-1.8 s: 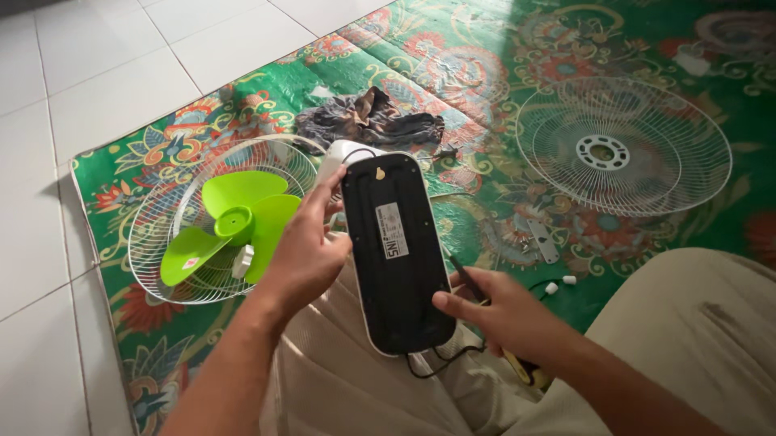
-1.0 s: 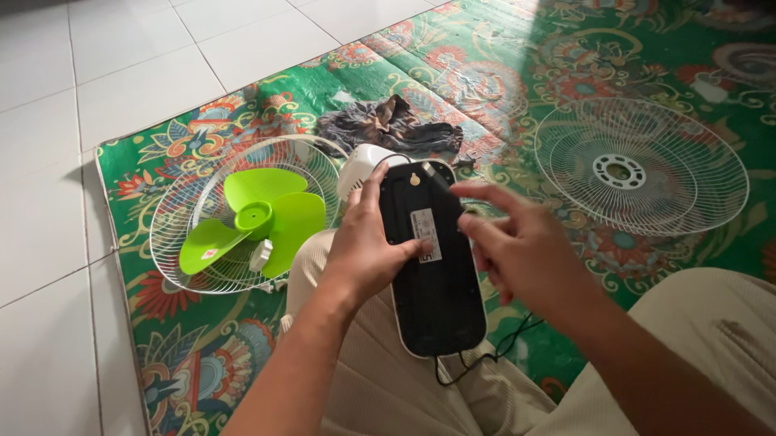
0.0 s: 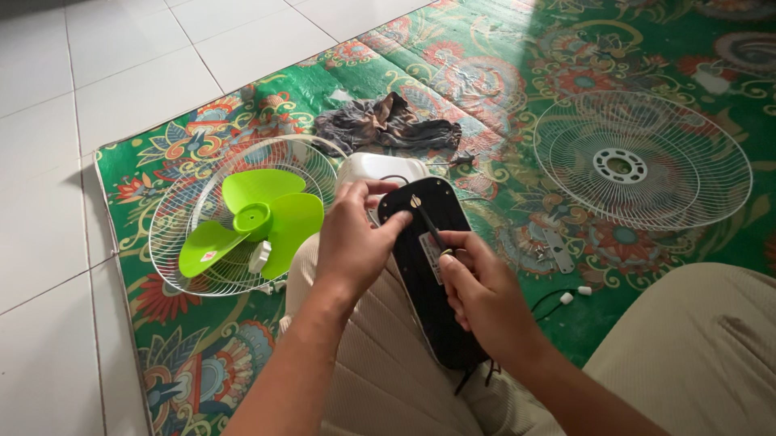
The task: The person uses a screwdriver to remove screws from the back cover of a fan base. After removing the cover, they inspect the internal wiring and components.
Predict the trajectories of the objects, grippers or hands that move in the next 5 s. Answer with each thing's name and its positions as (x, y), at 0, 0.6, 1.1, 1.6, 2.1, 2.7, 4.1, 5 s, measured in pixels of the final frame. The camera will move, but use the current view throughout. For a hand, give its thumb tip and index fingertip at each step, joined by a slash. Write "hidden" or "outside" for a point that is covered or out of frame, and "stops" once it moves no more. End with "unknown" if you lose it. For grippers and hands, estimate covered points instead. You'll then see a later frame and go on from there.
black back cover: (439, 272) (451, 274) (486, 257) (570, 204) (567, 219) (578, 222) (588, 224) (588, 224)
yellow and black screwdriver: (443, 247) (519, 241) (548, 243) (578, 205) (573, 225) (570, 240) (572, 250) (572, 250)
white fan base with motor: (406, 230) (411, 230) (426, 265) (449, 263) (443, 261) stops
left hand: (406, 216)/(390, 187) (405, 197)/(402, 185) (416, 179)/(411, 165) (469, 203)/(468, 181) (419, 217)/(421, 204) (410, 223)/(413, 208) (453, 300)/(446, 272) (453, 299)/(449, 277)
right hand: (443, 257)/(433, 243) (494, 253)/(505, 246) (528, 264)/(525, 251) (582, 226)/(586, 208) (578, 244)/(584, 227) (558, 240)/(571, 235) (474, 283)/(471, 272) (515, 273)/(522, 272)

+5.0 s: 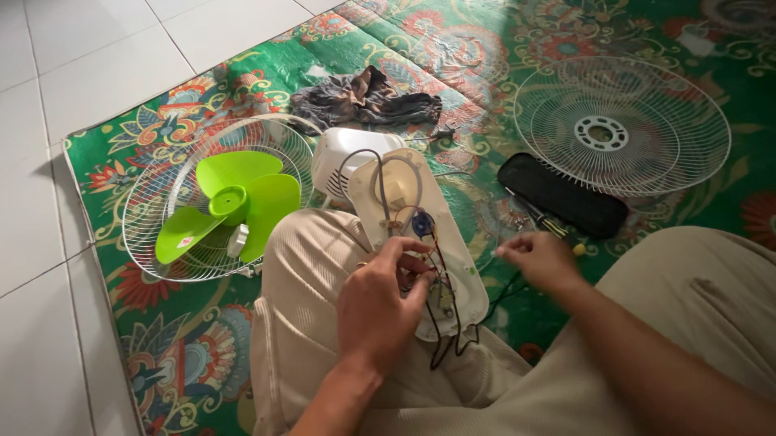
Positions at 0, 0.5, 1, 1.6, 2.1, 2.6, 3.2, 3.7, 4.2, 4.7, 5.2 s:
left hand: (430, 278)/(425, 255) (427, 273)/(416, 253) (426, 273)/(413, 252) (428, 269)/(416, 262) (431, 262)/(415, 254) (440, 258)/(424, 254) (438, 253)/(423, 247) stops
right hand: (497, 250)/(505, 249) (502, 228)/(504, 223) (436, 273)/(442, 260) (448, 269)/(455, 259) (456, 254)/(455, 252) (454, 255)/(456, 254) (458, 256)/(457, 251) (449, 255)/(452, 257) (454, 258)/(456, 249) (450, 256)/(453, 254) (447, 254)/(451, 247)

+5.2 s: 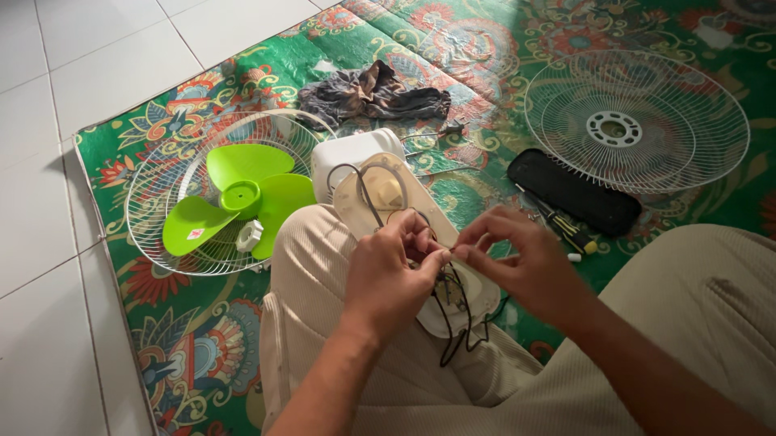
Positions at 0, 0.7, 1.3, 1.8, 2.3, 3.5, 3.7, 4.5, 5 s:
left hand: (444, 251)/(429, 245) (444, 250)/(426, 247) (426, 242)/(407, 230) (425, 244)/(424, 234) (428, 247)/(420, 248) (400, 232)/(393, 240) (401, 230)/(399, 232) (400, 205)/(412, 206) (411, 211)/(414, 208)
right hand: (457, 252)/(460, 245) (465, 243)/(470, 248) (438, 261)/(441, 246) (427, 265)/(421, 260) (426, 270)/(426, 252) (466, 246)/(450, 241) (468, 241)/(451, 238) (477, 219)/(461, 225) (478, 215)/(461, 220)

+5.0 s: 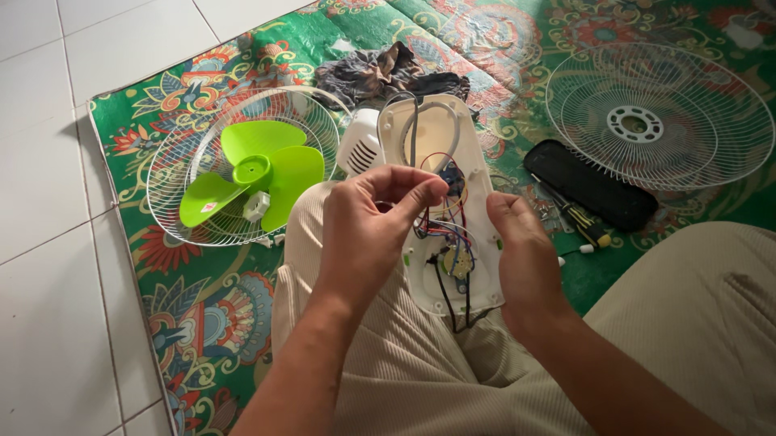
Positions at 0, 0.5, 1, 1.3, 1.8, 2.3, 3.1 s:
white fan base with motor: (440, 203) (444, 177) (453, 123) (470, 109) (452, 155) (435, 205) (439, 232)
left hand: (434, 186)/(436, 183) (414, 158)/(404, 126) (423, 119)/(393, 90) (448, 99)/(414, 76) (415, 167)/(395, 125) (415, 198)/(427, 180) (449, 274)/(418, 249)
right hand: (500, 195)/(481, 201) (500, 162)/(474, 166) (488, 140)/(472, 133) (519, 125)/(503, 124) (483, 191)/(475, 159) (464, 258)/(466, 200) (529, 222)/(520, 213)

